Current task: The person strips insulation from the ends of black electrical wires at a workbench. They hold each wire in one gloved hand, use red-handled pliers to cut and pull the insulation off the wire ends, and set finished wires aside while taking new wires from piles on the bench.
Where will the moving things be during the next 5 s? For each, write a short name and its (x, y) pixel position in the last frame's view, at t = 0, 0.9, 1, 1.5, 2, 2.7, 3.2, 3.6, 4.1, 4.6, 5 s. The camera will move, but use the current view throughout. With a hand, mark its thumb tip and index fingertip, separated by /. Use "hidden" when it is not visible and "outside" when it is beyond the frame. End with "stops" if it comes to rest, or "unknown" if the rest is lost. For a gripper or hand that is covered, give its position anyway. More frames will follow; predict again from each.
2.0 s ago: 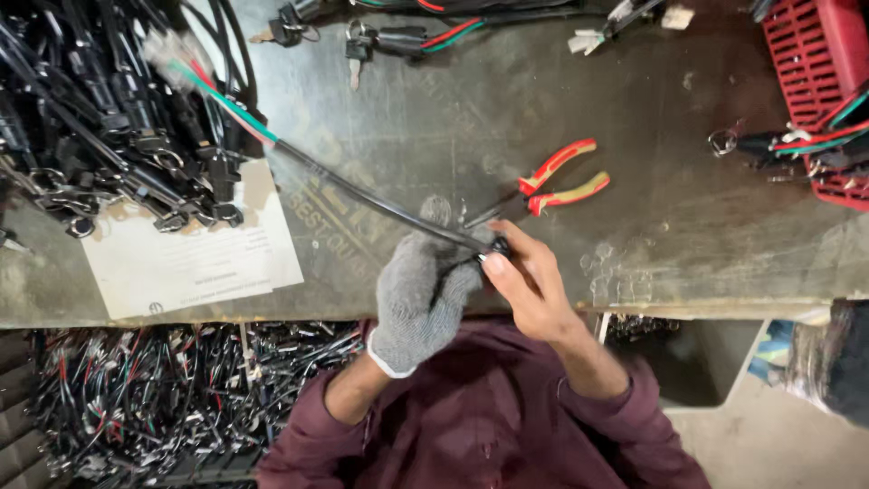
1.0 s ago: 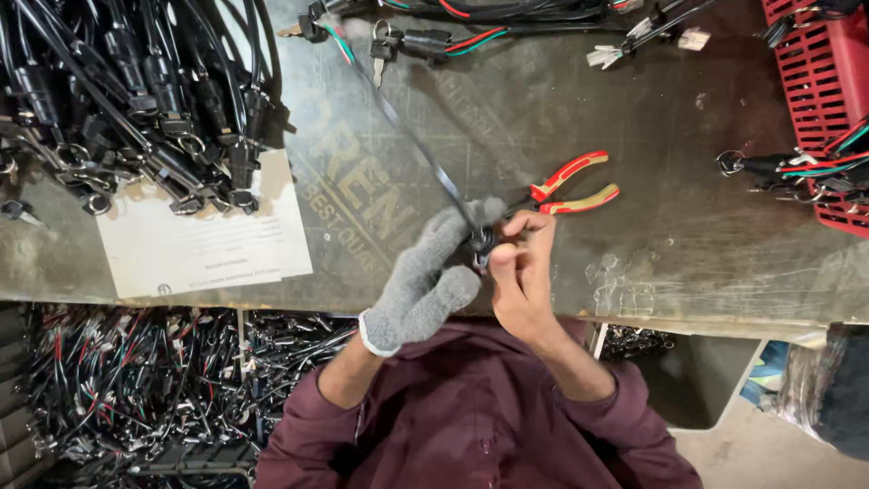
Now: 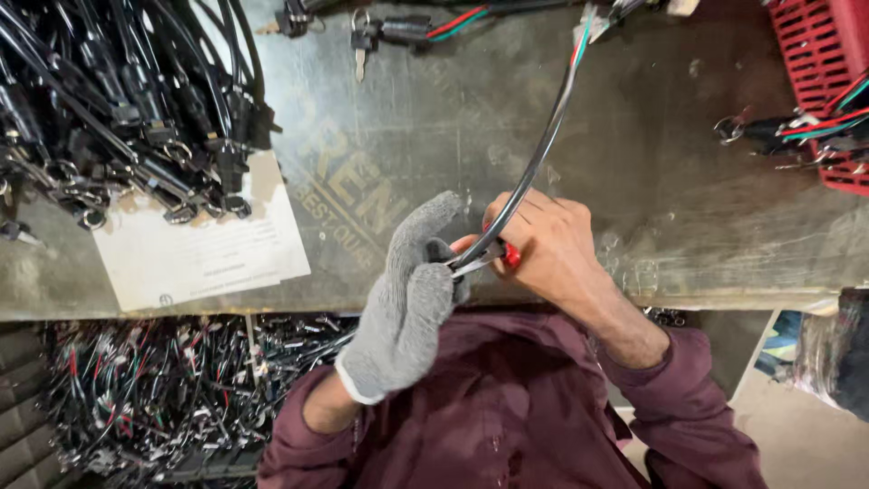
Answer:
red and yellow pliers: (505, 254) (501, 268) (490, 276) (490, 252) (506, 183) stops
black cable with key switch: (527, 177) (522, 165) (518, 163) (529, 214) hidden hidden hidden hidden hidden hidden hidden
black cable with key switch: (505, 8) hidden hidden hidden (476, 17) (597, 137) (427, 291) (562, 337) (514, 237) (351, 245) (357, 293)
left hand: (446, 281)/(454, 255) (447, 275)/(445, 227) (450, 283)/(442, 226) (449, 314)/(442, 245) (342, 215)/(296, 146) (445, 280)/(454, 258) (429, 302)/(406, 249) (540, 372)/(518, 301) (455, 304)/(484, 296) (443, 253)/(435, 232) (452, 280)/(431, 243)
right hand: (474, 243)/(496, 235) (475, 282)/(490, 254) (465, 285)/(484, 258) (468, 256)/(479, 228) (465, 22)/(469, 16) (474, 252)/(455, 233) (432, 310)/(445, 298) (746, 413)/(595, 417) (711, 143)/(603, 169) (465, 263)/(456, 219) (466, 266)/(462, 223)

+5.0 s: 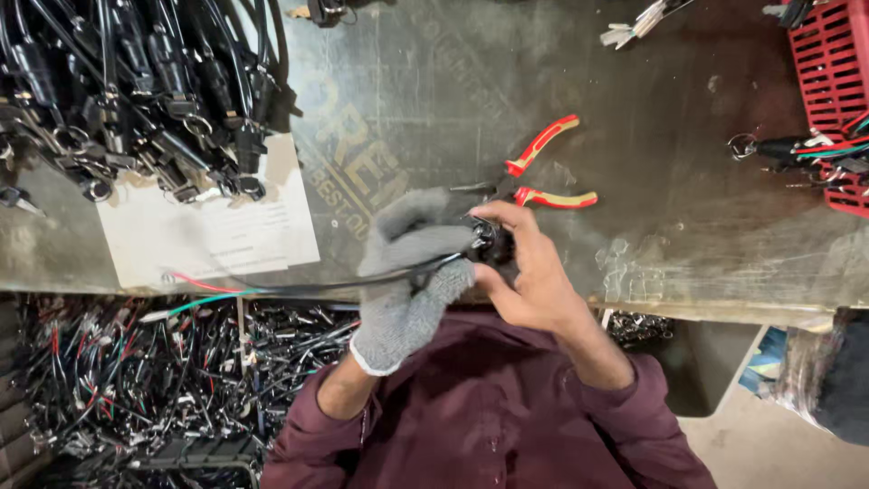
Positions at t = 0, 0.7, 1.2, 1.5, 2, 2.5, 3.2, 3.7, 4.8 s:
red and yellow pliers: (523, 182) (523, 182) (523, 182) (523, 182) (522, 189) (505, 250) (507, 259) (506, 271) (539, 174)
black cable with key switch: (373, 280) (406, 161) (398, 234) (411, 147) (421, 128) (559, 193) (524, 163) (544, 167) hidden
left hand: (471, 273)/(453, 234) (481, 261)/(452, 201) (488, 318)/(495, 294) (474, 254)/(483, 229) (429, 242)/(440, 217) (456, 298)/(444, 248) (463, 280)/(443, 225) (470, 301)/(461, 231) (380, 183)/(342, 117)
right hand: (481, 261)/(481, 218) (490, 257)/(480, 252) (494, 302)/(452, 265) (475, 258)/(475, 224) (507, 214)/(529, 160) (484, 249)/(501, 235) (492, 266)/(508, 244) (485, 275)/(505, 255) outside

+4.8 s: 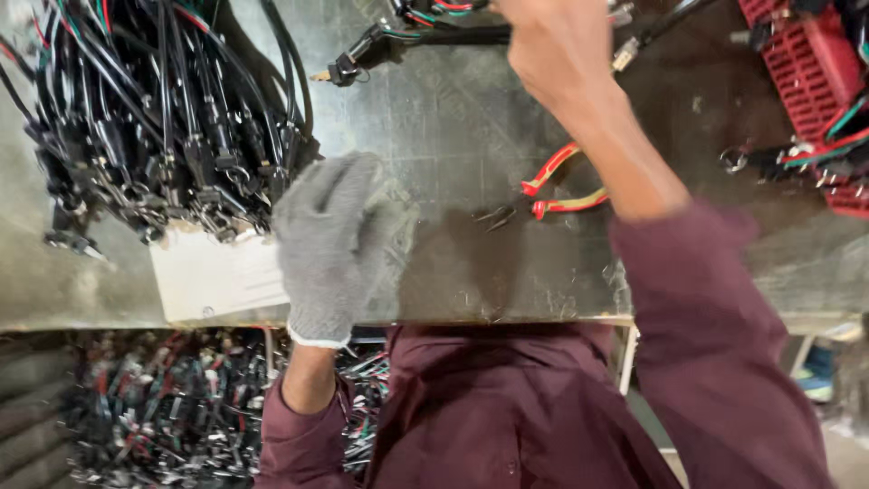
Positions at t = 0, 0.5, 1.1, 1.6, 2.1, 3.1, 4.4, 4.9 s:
red and yellow pliers: (540, 197) (540, 197) (540, 197) (540, 197) (540, 197) (540, 197) (540, 197) (598, 211)
black cable with key switch: (509, 11) (538, 227) (447, 315) (605, 380) (424, 195) (389, 244) (410, 172) (504, 189)
left hand: (393, 211)/(358, 157) (490, 299)/(499, 278) (456, 309)/(443, 277) (592, 406)/(606, 382) (437, 273)/(461, 248) (477, 276)/(442, 211) (439, 247)/(450, 212) (471, 279)/(489, 256)
right hand: (523, 34)/(496, 22) (505, 215)/(493, 196) (467, 327)/(483, 321) (721, 366)/(663, 378) (478, 230)/(464, 210) (501, 279)/(484, 248) (453, 302)/(464, 230) (550, 232)/(541, 209)

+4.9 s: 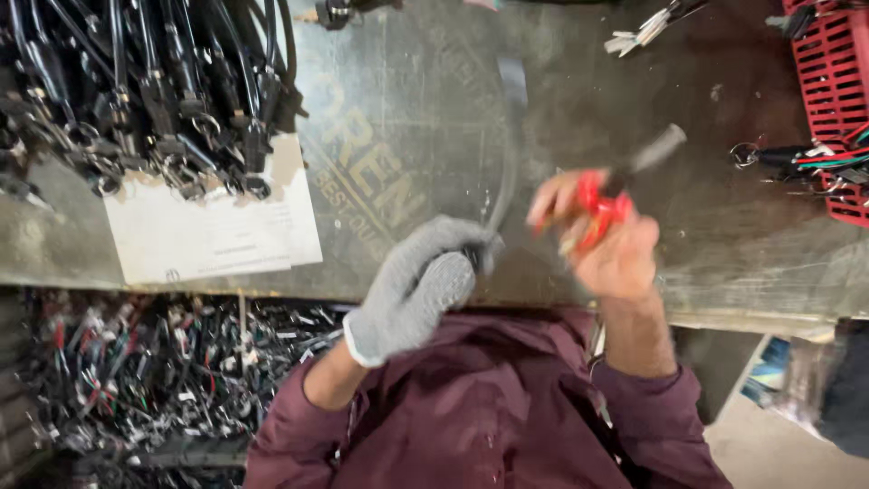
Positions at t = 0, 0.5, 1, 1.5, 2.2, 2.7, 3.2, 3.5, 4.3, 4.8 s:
red and yellow pliers: (604, 201) (498, 254) (506, 249) (508, 267) (492, 274) (494, 248) (536, 185) stops
black cable with key switch: (509, 170) (506, 199) (511, 183) (524, 172) (575, 250) (523, 174) hidden hidden hidden hidden
black cable with key switch: hidden hidden hidden hidden hidden hidden hidden (505, 95) (443, 293) (603, 361)
left hand: (466, 267)/(485, 242) (410, 294)/(405, 246) (466, 305)/(452, 222) (475, 293)/(447, 224) (472, 330)/(492, 248) (450, 272)/(438, 202) (359, 149)/(304, 68) (404, 168)/(376, 102) (408, 248)/(436, 242) (571, 370)/(578, 346)
right hand: (551, 219)/(543, 192) (472, 252)/(486, 225) (484, 261)/(495, 236) (488, 273)/(509, 255) (454, 272)/(489, 260) (484, 247)/(490, 224) unknown

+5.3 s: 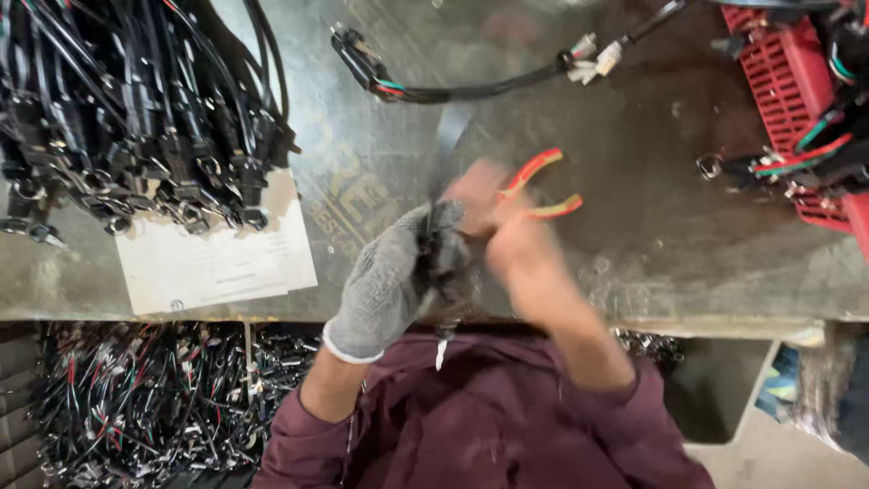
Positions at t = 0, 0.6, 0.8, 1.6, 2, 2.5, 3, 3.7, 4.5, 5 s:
red and yellow pliers: (523, 198) (523, 198) (523, 198) (523, 198) (523, 198) (523, 198) (498, 259) (492, 271) (485, 273) (477, 276)
black cable with key switch: (441, 183) (357, 282) (361, 266) (379, 222) (409, 210) (354, 154) (516, 210) (506, 192) (526, 193) (525, 213)
left hand: (425, 247)/(449, 228) (454, 290)/(428, 240) (460, 284)/(453, 253) (466, 293)/(475, 257) (451, 292)/(461, 277) (395, 248)/(402, 227) (440, 300)/(449, 254) (471, 300)/(437, 226) (454, 301)/(443, 235) (455, 307)/(441, 241)
right hand: (509, 206)/(495, 182) (480, 278)/(476, 249) (480, 278)/(475, 248) (467, 283)/(476, 283) (465, 303)/(446, 288) (483, 256)/(500, 182) (478, 271)/(483, 252) (470, 268)/(482, 243) (465, 286)/(479, 259) (460, 278)/(467, 256)

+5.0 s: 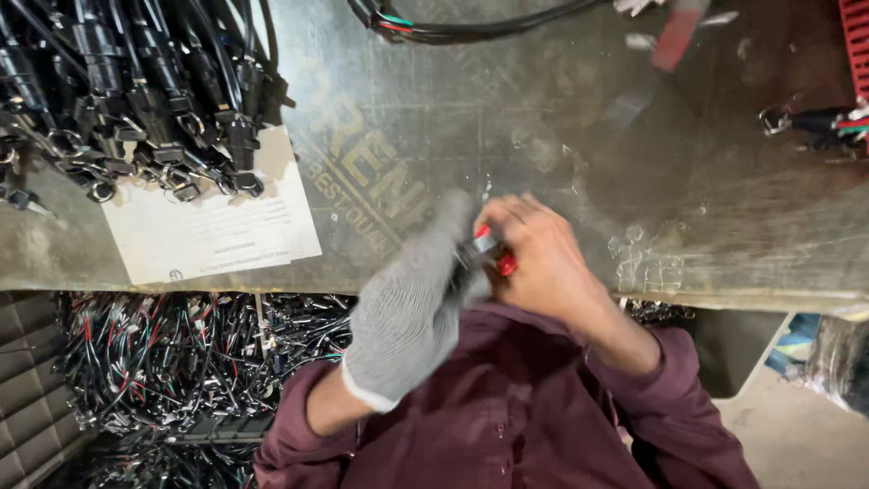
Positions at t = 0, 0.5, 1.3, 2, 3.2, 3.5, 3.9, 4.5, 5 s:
red and yellow pliers: (497, 253) (528, 153) stops
black cable with key switch: (471, 31) (484, 27) (458, 256) (548, 357) (338, 283) (377, 268) (507, 93) (401, 225) (425, 84)
left hand: (473, 289)/(458, 216) (298, 160)/(215, 89) (487, 260)/(508, 238) (540, 366)/(552, 347) (476, 268)/(452, 243) (474, 265)/(462, 220) (504, 255)/(468, 187) (495, 320)/(502, 280) (459, 215)/(464, 170)
right hand: (477, 253)/(486, 230) (444, 48)/(444, 9) (490, 301)/(466, 307) (588, 373)/(538, 331) (509, 249)/(486, 219) (514, 257)/(491, 221) (516, 217)/(500, 220) (499, 298)/(475, 292) (477, 245)/(485, 184)

